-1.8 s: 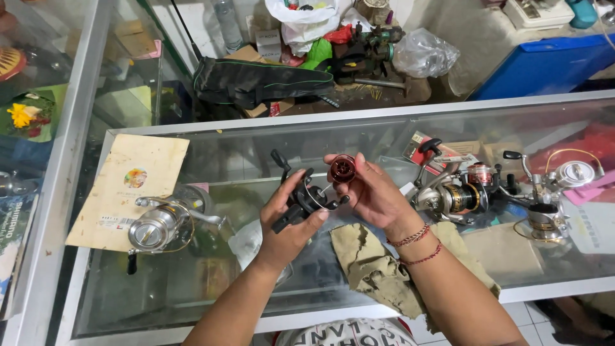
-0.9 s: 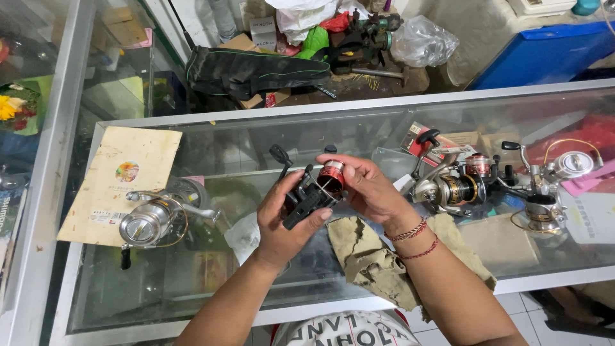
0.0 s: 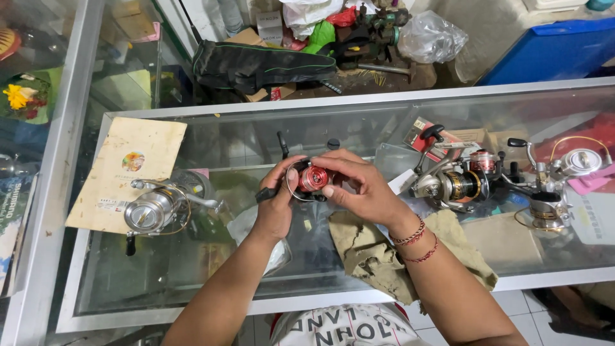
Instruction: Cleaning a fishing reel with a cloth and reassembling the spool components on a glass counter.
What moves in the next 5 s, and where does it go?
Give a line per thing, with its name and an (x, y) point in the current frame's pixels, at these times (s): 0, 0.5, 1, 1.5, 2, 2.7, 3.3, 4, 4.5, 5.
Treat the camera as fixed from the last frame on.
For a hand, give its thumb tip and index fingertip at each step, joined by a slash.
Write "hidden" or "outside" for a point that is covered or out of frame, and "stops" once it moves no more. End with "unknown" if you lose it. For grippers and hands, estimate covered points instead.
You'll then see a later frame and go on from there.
black fishing reel body: (300, 181) (294, 181) (283, 173) (282, 181) (285, 177) (283, 177) (283, 177) (291, 184) (289, 200) (286, 204)
red reel spool: (314, 178) (304, 183) (292, 173) (292, 182) (293, 180) (291, 178) (292, 179) (300, 185) (295, 201) (291, 207)
small black drag knob: (333, 144) (333, 144) (331, 151) (330, 157) (325, 160) (323, 157) (324, 159) (336, 183) hidden hidden
left hand: (294, 170)/(305, 156) (290, 168)/(303, 160) (276, 163)/(285, 155) (277, 168)/(293, 158) (277, 165)/(293, 157) (276, 166)/(292, 157) (277, 166)/(292, 157) (287, 170)/(299, 162) (288, 180)/(304, 174) (283, 185)/(303, 179)
right hand: (318, 188)/(311, 158) (320, 181)/(309, 175) (337, 156)/(324, 139) (337, 153)/(325, 145) (326, 164)/(320, 151) (332, 157)/(321, 149) (334, 153)/(320, 151) (316, 184)/(304, 167) (305, 212)/(290, 190) (300, 224)/(290, 196)

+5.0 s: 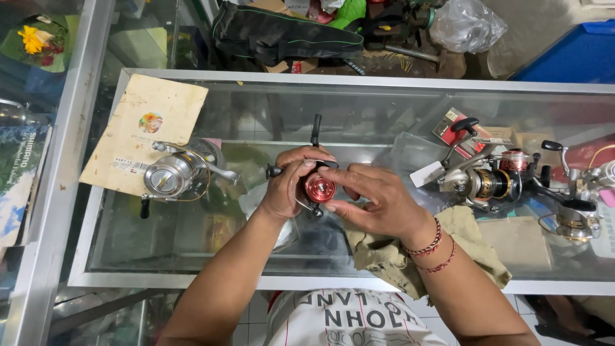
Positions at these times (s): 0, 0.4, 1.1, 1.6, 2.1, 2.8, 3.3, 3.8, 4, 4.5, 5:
black fishing reel body: (311, 184) (312, 186) (310, 184) (309, 182) (312, 183) (299, 171) (311, 174) (300, 167) (298, 166) (304, 170) (306, 170)
red reel spool: (319, 187) (321, 189) (318, 187) (318, 184) (321, 186) (322, 172) (333, 179) (317, 168) (311, 167) (315, 173) (318, 172)
left hand: (311, 164)/(331, 159) (310, 162)/(331, 160) (309, 161)/(328, 159) (309, 163)/(329, 159) (312, 162)/(331, 158) (307, 151)/(321, 144) (317, 158)/(332, 153) (294, 143)/(316, 143) (289, 143)/(312, 142) (298, 145)/(320, 146) (299, 146)/(322, 148)
right hand: (326, 206)/(320, 176) (324, 207)/(321, 171) (338, 208)/(321, 173) (359, 202)/(339, 182) (365, 195)/(343, 189) (343, 185)/(321, 156) (342, 174)/(335, 167) (347, 184)/(326, 158) (351, 196)/(328, 171) (349, 200)/(324, 168) (345, 213)/(318, 184)

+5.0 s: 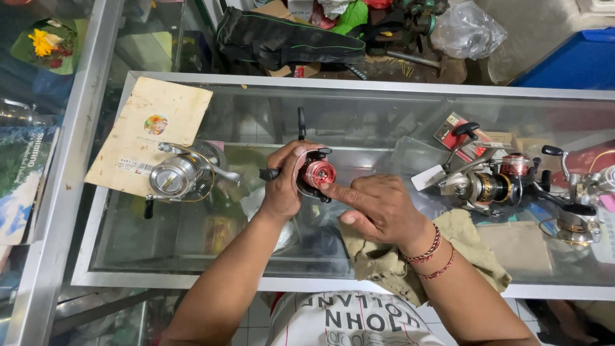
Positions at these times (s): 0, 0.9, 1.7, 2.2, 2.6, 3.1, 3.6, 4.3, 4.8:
black fishing reel body: (307, 172) (314, 178) (311, 179) (309, 175) (306, 174) (316, 182) (309, 176) (308, 175) (316, 185)
red reel spool: (320, 174) (327, 182) (320, 182) (320, 178) (316, 178) (328, 187) (321, 180) (318, 180) (327, 190)
left hand: (301, 148)/(324, 151) (312, 153)/(333, 157) (304, 152)/(327, 156) (303, 151)/(325, 155) (299, 150)/(320, 153) (314, 157)/(334, 161) (304, 154)/(326, 157) (301, 153)/(322, 155) (311, 157)/(332, 162)
right hand: (347, 214)/(320, 186) (343, 218)/(320, 176) (354, 211)/(329, 174) (347, 226)/(317, 192) (358, 217)/(330, 178) (348, 225)/(322, 183) (350, 232)/(317, 196) (359, 221)/(330, 184) (351, 220)/(327, 180)

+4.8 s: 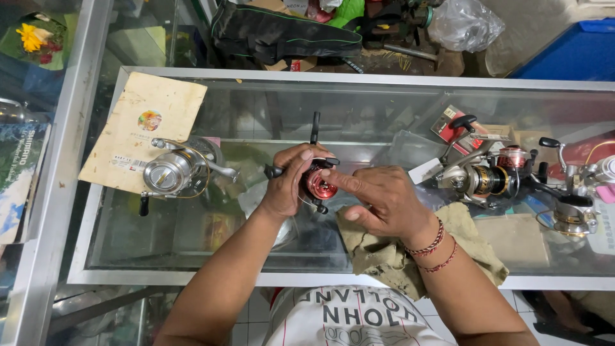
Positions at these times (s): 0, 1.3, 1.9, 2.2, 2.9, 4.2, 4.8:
black fishing reel body: (312, 179) (304, 169) stops
red reel spool: (323, 184) (314, 176) (317, 182) (315, 181) stops
small black drag knob: hidden (362, 147) (375, 177) hidden hidden hidden hidden
left hand: (307, 151)/(329, 156) (296, 147)/(320, 153) stops
right hand: (347, 214)/(323, 173) (369, 156)/(360, 137) (361, 185)/(343, 165) (325, 210)/(315, 172) (332, 206)/(321, 175) (330, 220)/(312, 193) (337, 216)/(324, 181)

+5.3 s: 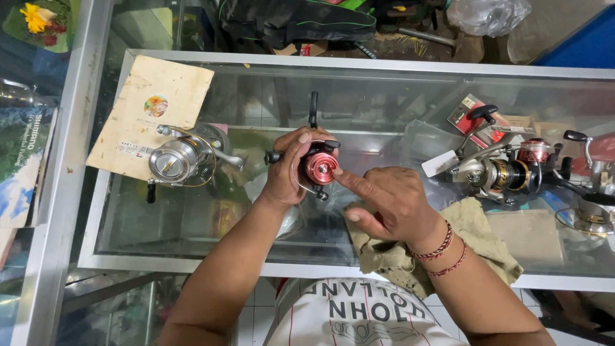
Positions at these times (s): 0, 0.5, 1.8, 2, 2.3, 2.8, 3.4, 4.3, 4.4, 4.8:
red reel spool: (322, 168) (325, 172) (326, 179) (321, 175) (323, 174) (322, 175) (324, 178) (322, 174) (323, 169) (328, 151)
small black drag knob: hidden hidden hidden hidden hidden hidden hidden hidden (391, 166) (371, 146)
left hand: (304, 137)/(327, 142) (310, 139)/(334, 145) (312, 143)/(336, 149) (307, 140)/(332, 146) (309, 140)/(333, 146) (309, 140)/(333, 146) (309, 141)/(334, 147) (306, 139)/(331, 143) (306, 136)/(329, 139) (313, 130)/(326, 129)
right hand: (350, 213)/(333, 174) (357, 219)/(335, 174) (359, 221)/(333, 169) (361, 221)/(335, 170) (365, 224)/(338, 180) (360, 220)/(336, 173) (360, 221)/(334, 171) (380, 194)/(359, 168) (385, 174)/(381, 151) (372, 154)/(368, 135)

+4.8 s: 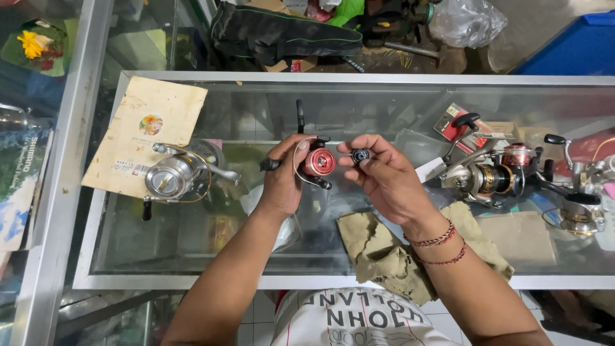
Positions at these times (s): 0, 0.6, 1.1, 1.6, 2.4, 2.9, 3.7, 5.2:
red reel spool: (320, 161) (323, 167) (327, 158) (336, 162) (334, 159) (333, 158) (332, 154) (333, 161)
small black drag knob: (360, 156) (363, 153) (368, 148) (367, 149) (349, 160) (344, 159) (347, 155) (345, 163)
left hand: (304, 142)/(317, 140) (308, 147)/(322, 141) (309, 149)/(320, 134) (325, 163)/(329, 135) (327, 159)/(323, 133) (326, 155)/(324, 132) (326, 154)/(322, 130) (325, 153)/(327, 136)
right hand: (362, 163)/(357, 145) (364, 156)/(357, 141) (371, 149)/(362, 133) (370, 159)/(366, 132) (348, 164)/(345, 147) (349, 165)/(340, 157) (349, 160)/(346, 144) (345, 167)/(342, 161)

